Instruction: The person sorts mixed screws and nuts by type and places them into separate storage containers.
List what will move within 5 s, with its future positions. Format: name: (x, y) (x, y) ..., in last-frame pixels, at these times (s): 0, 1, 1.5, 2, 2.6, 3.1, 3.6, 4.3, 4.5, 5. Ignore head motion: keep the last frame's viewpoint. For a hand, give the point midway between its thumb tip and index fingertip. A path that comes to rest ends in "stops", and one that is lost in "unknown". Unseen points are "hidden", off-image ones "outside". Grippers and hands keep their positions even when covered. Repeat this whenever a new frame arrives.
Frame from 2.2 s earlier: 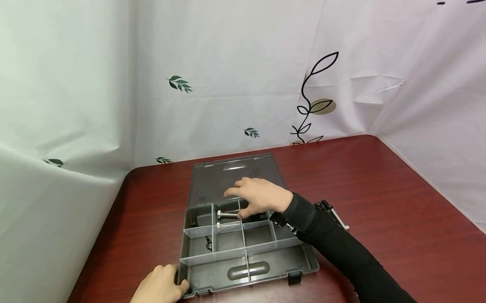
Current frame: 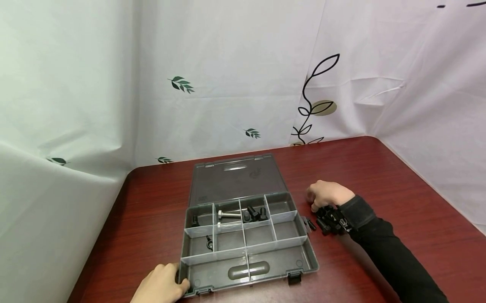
black wing nut: hidden (313, 205) (312, 204) (307, 200) (301, 193) (289, 195) (274, 196) (254, 201) (249, 202) (231, 212)

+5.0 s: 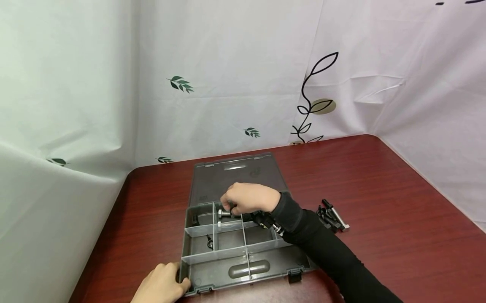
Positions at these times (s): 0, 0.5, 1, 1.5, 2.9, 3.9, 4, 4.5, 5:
black wing nut: (231, 211) (217, 221) (201, 231) (197, 231) (199, 245) stops
right hand: (227, 215) (212, 224) (197, 234) (191, 235) (214, 219) (238, 203) (241, 202) (258, 195) (278, 189)

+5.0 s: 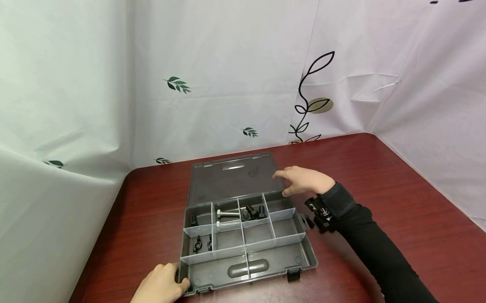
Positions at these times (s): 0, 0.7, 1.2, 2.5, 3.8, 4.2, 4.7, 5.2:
short black bolt: (325, 202) (325, 202) (325, 202) (321, 200) (309, 187) (299, 186) (286, 187) (275, 189)
right hand: (276, 189) (303, 191) (315, 196) (321, 204) (307, 190) (297, 190) (284, 192) (272, 194)

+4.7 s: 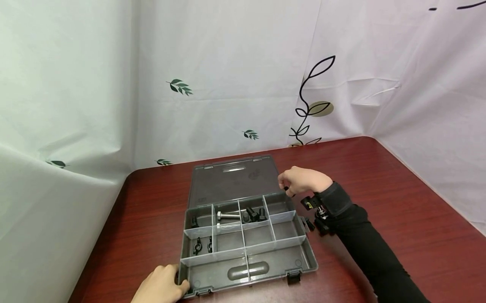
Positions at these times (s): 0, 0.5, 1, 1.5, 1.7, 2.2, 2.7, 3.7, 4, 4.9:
short black bolt: (287, 189) (276, 191) (262, 193) (244, 197) (238, 200) (229, 203) (214, 209) (209, 221) stops
right hand: (284, 194) (272, 196) (257, 199) (240, 203) (234, 206) (223, 210) (208, 216) (188, 213) (195, 211) (228, 195)

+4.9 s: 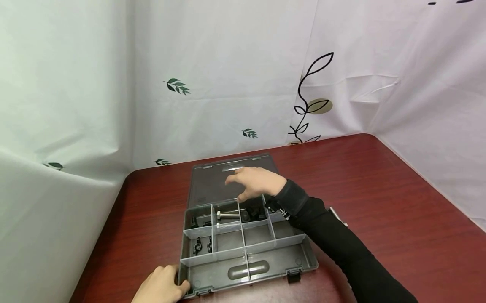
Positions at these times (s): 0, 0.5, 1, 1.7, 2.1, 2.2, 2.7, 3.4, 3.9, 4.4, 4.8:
short black bolt: hidden hidden (309, 223) (309, 223) (309, 223) (309, 223) (309, 223) (310, 223) (310, 223) (310, 221) (311, 212)
right hand: (227, 195) (243, 191) (259, 188) (281, 186) (291, 194) (293, 198) (305, 214) (308, 225) (309, 225) (307, 223) (309, 214)

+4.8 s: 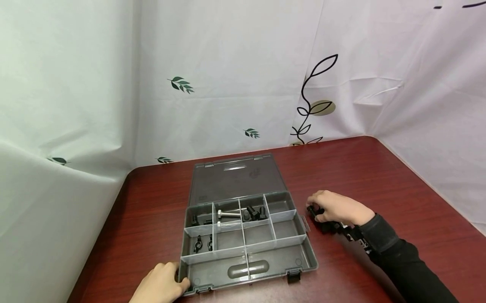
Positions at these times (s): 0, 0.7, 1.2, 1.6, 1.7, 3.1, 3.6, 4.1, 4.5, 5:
short black bolt: (312, 213) (301, 199) (283, 200) (267, 201) (263, 201) (218, 207) (204, 210) (201, 219) stops
right hand: (310, 215) (299, 201) (279, 203) (263, 205) (260, 205) (212, 211) (198, 214) (194, 211) (196, 209) (206, 204)

